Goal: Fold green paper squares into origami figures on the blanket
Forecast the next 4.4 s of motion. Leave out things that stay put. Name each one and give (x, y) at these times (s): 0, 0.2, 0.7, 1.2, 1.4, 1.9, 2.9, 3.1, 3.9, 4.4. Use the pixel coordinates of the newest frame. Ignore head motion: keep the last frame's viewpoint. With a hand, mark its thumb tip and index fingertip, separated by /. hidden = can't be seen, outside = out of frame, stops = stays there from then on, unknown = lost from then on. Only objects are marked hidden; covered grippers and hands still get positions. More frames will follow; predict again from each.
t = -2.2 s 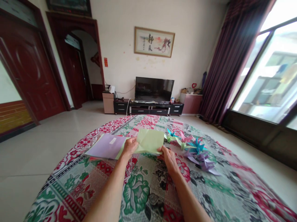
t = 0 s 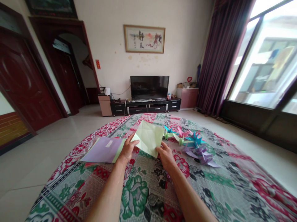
light green paper square: (148, 138) (148, 138) (149, 139) (151, 146) (152, 149) (153, 150) (150, 151) (150, 150) stops
left hand: (140, 141)/(138, 133) (138, 141)/(136, 130) (140, 144)/(141, 133) (139, 147)/(144, 137) (138, 147)/(143, 136) (138, 145)/(139, 131) (142, 154)/(144, 155) unknown
right hand: (156, 149)/(155, 140) (157, 147)/(156, 140) (158, 146)/(158, 138) (159, 145)/(158, 138) (161, 146)/(163, 136) (159, 147)/(163, 138) (160, 151)/(154, 152) (162, 146)/(156, 152) (158, 150)/(159, 151) (160, 151)/(163, 141)

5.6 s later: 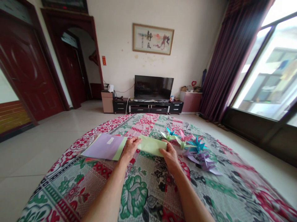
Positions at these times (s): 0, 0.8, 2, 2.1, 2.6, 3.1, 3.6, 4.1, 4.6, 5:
left hand: (142, 139)/(143, 140) (143, 140)/(144, 139) (142, 141)/(142, 139) (141, 141)/(142, 139) (142, 141)/(141, 138) (140, 140)/(140, 138) (142, 142)/(144, 140) (144, 144)/(147, 142) stops
right hand: (161, 148)/(161, 141) (162, 145)/(161, 143) (164, 144)/(162, 142) stops

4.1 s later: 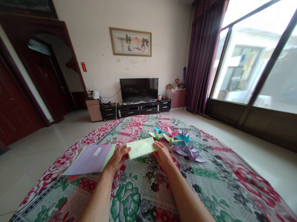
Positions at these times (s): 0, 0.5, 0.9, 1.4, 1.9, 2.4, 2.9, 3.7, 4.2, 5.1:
left hand: (131, 148)/(135, 145) (131, 150)/(135, 146) (131, 150)/(135, 146) (130, 148)/(134, 146) (126, 144)/(128, 145) (127, 144)/(127, 143) (128, 144)/(127, 143) (129, 149)/(131, 150) (129, 151)/(131, 151) (137, 153)/(136, 151)
right hand: (154, 143)/(153, 141) (153, 143)/(153, 141) (154, 143)/(153, 141) (153, 143)/(153, 141) (152, 144)/(152, 143) (151, 145)/(152, 142) (152, 144)/(152, 141) (155, 149)/(154, 143) (155, 150)/(154, 144) (148, 153)/(150, 151)

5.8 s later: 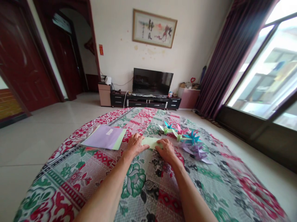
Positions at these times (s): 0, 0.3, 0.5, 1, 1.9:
left hand: (148, 146)/(144, 138) (147, 146)/(144, 138) (148, 146)/(144, 139) (149, 146)/(144, 138) (138, 140)/(143, 135)
right hand: (157, 146)/(157, 143) (163, 147)/(158, 143) (166, 147)/(159, 144) (156, 146)/(157, 143) (157, 145)/(161, 137)

